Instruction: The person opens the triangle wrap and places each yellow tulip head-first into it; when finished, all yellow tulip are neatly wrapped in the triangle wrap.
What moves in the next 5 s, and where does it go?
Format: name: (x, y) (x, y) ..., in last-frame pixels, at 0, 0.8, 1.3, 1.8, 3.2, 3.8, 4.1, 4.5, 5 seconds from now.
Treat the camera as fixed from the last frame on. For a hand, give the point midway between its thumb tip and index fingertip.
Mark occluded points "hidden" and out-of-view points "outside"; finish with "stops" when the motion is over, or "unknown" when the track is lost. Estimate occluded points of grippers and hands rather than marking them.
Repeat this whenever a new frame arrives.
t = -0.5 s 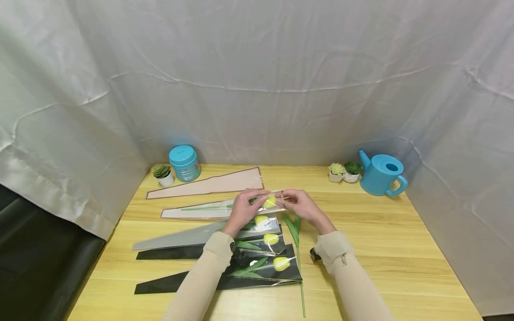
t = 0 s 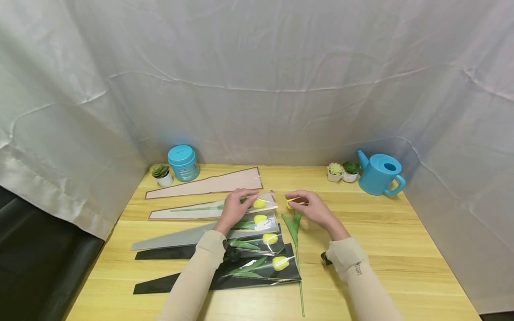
yellow tulip with green stem: (296, 241) (296, 241) (296, 241) (296, 241) (299, 241) (308, 233) stops
left hand: (260, 195) (258, 197) (249, 180) (246, 174) (252, 182) stops
right hand: (288, 200) (303, 212) (308, 228) (304, 242) (301, 248) (311, 241) stops

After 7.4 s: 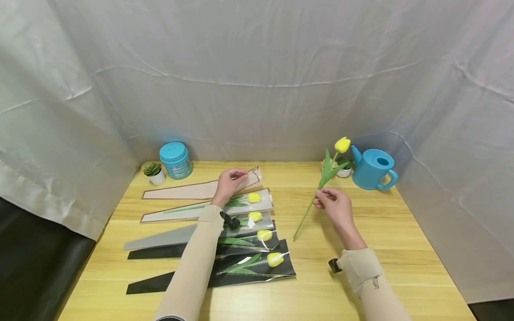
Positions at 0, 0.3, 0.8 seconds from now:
yellow tulip with green stem: (321, 185) (324, 176) (326, 173)
right hand: (318, 192) (318, 182) (316, 173)

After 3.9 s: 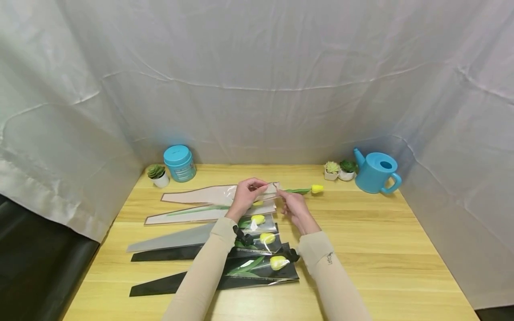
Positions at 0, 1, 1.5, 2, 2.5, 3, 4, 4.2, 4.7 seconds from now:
yellow tulip with green stem: (278, 192) (276, 194) (277, 195) (278, 193) (274, 192) (266, 191) (257, 192) stops
right hand: (279, 192) (308, 192) (311, 194) (312, 191) (308, 186) (299, 185) (288, 187) (286, 186) (295, 181)

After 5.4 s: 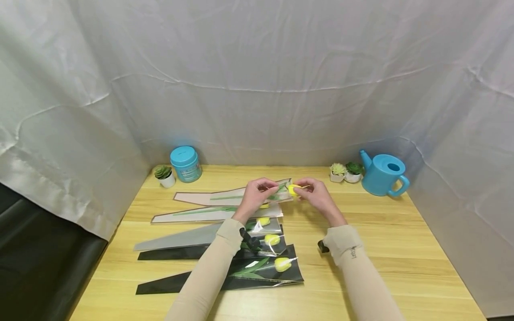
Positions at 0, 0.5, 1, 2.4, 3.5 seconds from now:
yellow tulip with green stem: (256, 194) (250, 194) (250, 195) (243, 196) (239, 195)
left hand: (281, 187) (282, 188) (277, 188) (273, 189) (259, 183)
right hand: (295, 187) (291, 188) (292, 188) (284, 191) (307, 182)

